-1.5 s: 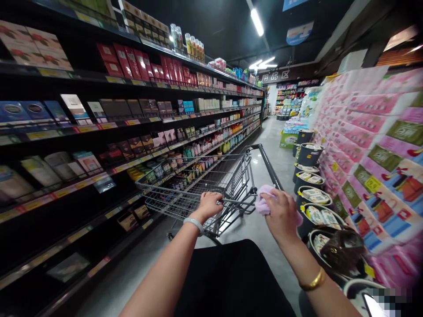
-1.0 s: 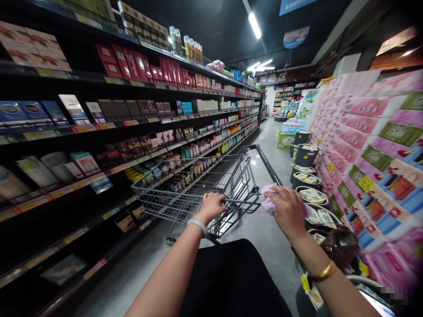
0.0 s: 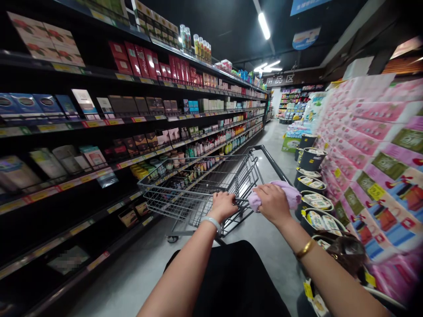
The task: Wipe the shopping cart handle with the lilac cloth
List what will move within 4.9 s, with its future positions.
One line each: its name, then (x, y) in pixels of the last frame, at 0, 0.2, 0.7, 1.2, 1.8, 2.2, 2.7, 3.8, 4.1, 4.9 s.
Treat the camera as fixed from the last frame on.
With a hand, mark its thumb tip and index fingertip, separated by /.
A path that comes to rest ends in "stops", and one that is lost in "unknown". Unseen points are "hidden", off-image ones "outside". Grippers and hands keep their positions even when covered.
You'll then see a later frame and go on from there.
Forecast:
metal shopping cart: (215, 190) (213, 188) (215, 186) (218, 186) (223, 188) (230, 189) (231, 190) (235, 188) (236, 191) (231, 192)
lilac cloth: (276, 195) (282, 191) (254, 196) (274, 193) (264, 199) (248, 203) (250, 203) (241, 204) (216, 212) (223, 212)
left hand: (235, 207)/(234, 202) (233, 201)/(233, 192) (225, 194)/(221, 199) (212, 196)/(206, 203) (219, 201)/(211, 208) (229, 204)/(221, 210) (228, 205)/(222, 211) (195, 210)/(187, 219) stops
right hand: (261, 198)/(253, 190) (268, 196)/(262, 190) (249, 198)/(244, 192) (267, 197)/(264, 189) (259, 204)/(254, 194) (236, 208)/(233, 199) (239, 207)/(236, 198) (232, 210)/(230, 198) (204, 220)/(202, 207) (213, 214)/(210, 205)

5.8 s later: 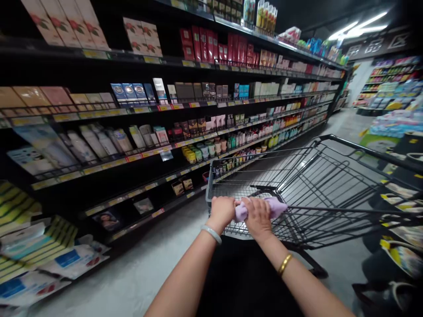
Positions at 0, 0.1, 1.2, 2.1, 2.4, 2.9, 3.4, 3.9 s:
metal shopping cart: (281, 192) (282, 192) (272, 183) (275, 179) (277, 178) (280, 177) (283, 176) (286, 175)
lilac cloth: (261, 208) (259, 207) (235, 209) (247, 220) (265, 204) (278, 209) (278, 217) (288, 222)
left hand: (238, 202)/(233, 207) (236, 202)/(232, 207) (216, 192)/(216, 197) (238, 186)/(234, 191) (238, 186)/(234, 190) (238, 186)/(234, 191) (251, 186)/(244, 188) (284, 193)/(275, 196)
right hand: (250, 209)/(246, 199) (243, 209)/(239, 199) (232, 211)/(224, 205) (248, 223)/(244, 225) (259, 212)/(256, 211) (272, 215)/(267, 214) (277, 218)/(269, 212) (284, 224)/(277, 218)

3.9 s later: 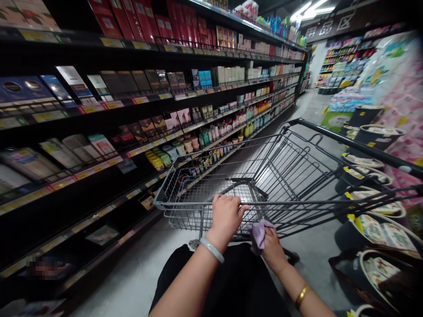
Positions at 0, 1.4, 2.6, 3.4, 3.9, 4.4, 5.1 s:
metal shopping cart: (250, 180) (251, 181) (237, 185) (224, 176) (223, 174) (219, 173) (221, 178)
lilac cloth: (260, 232) (293, 222) (244, 215) (240, 214) (255, 209) (260, 202) (262, 216)
left hand: (249, 205)/(240, 209) (246, 203)/(235, 209) (205, 223)/(203, 222) (234, 212)/(225, 219) (227, 205)/(227, 204) (236, 202)/(235, 205) (228, 207)/(217, 215)
right hand: (257, 236)/(249, 229) (299, 227)/(291, 218) (244, 216)/(247, 209) (236, 213)/(241, 206) (254, 211)/(256, 202) (251, 207)/(251, 195) (260, 209)/(269, 206)

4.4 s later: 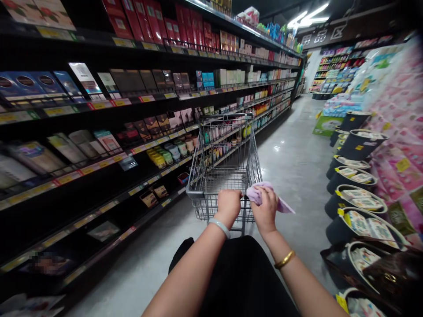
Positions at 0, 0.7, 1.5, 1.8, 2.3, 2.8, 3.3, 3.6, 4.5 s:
metal shopping cart: (225, 169) (227, 174) (231, 175) (231, 177) (232, 178) (232, 182) (231, 184) (228, 185) (225, 183)
lilac cloth: (263, 195) (264, 208) (274, 209) (277, 219) (273, 223) (267, 229) (261, 236) (253, 255) (246, 222)
left hand: (241, 196)/(240, 198) (234, 199)/(223, 208) (256, 210)/(248, 215) (261, 214)/(254, 219) (267, 216)/(259, 216) (256, 224)/(245, 228) (258, 226)/(245, 228) (259, 226)/(245, 228) (248, 222)/(249, 222)
right hand: (255, 200)/(255, 189) (262, 202)/(270, 200) (274, 206)/(282, 201) (279, 210)/(284, 210) (268, 222)/(275, 218) unknown

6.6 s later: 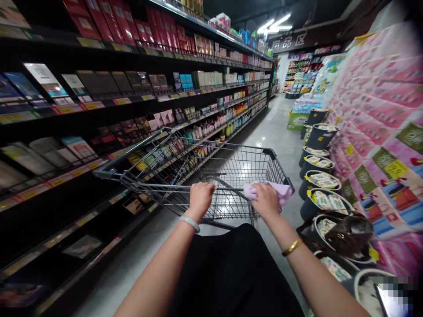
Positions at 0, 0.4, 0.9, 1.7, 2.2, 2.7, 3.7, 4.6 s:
metal shopping cart: (202, 179) (202, 183) (202, 188) (202, 187) (202, 186) (204, 187) (204, 187) (207, 190)
lilac cloth: (268, 191) (280, 194) (250, 197) (273, 208) (261, 204) (252, 205) (231, 207) (223, 214)
left hand: (216, 189)/(214, 192) (220, 194)/(218, 198) (224, 200)/(221, 203) (227, 197)/(212, 206) (229, 197)/(214, 206) (230, 197)/(214, 206) (229, 196)/(216, 204) (220, 198)/(215, 203)
right hand: (254, 196)/(251, 187) (270, 200)/(265, 189) (249, 209)/(238, 195) (268, 204)/(271, 204) (258, 204)/(263, 201) unknown

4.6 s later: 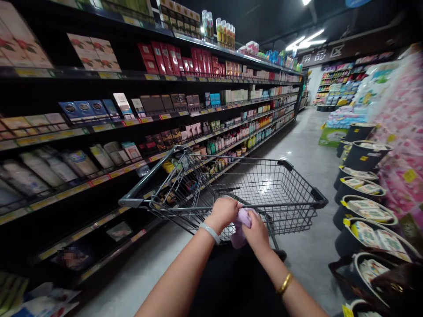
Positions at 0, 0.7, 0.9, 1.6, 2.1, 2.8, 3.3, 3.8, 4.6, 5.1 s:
lilac cloth: (242, 222) (217, 211) (214, 211) (198, 212) (222, 232) (217, 234) (213, 222) (218, 233) (218, 215) (230, 211)
left hand: (240, 205)/(235, 209) (209, 205)/(200, 212) (204, 206)/(199, 212) (190, 210)/(190, 213) (195, 207)/(191, 212) stops
right hand: (245, 223)/(243, 215) (219, 219)/(213, 209) (218, 218)/(211, 209) (199, 212)/(197, 207) (224, 237)/(214, 232) (226, 237)/(216, 233) (219, 224)/(213, 216) (227, 233)/(220, 225) (218, 213)/(215, 202) (232, 213)/(226, 202)

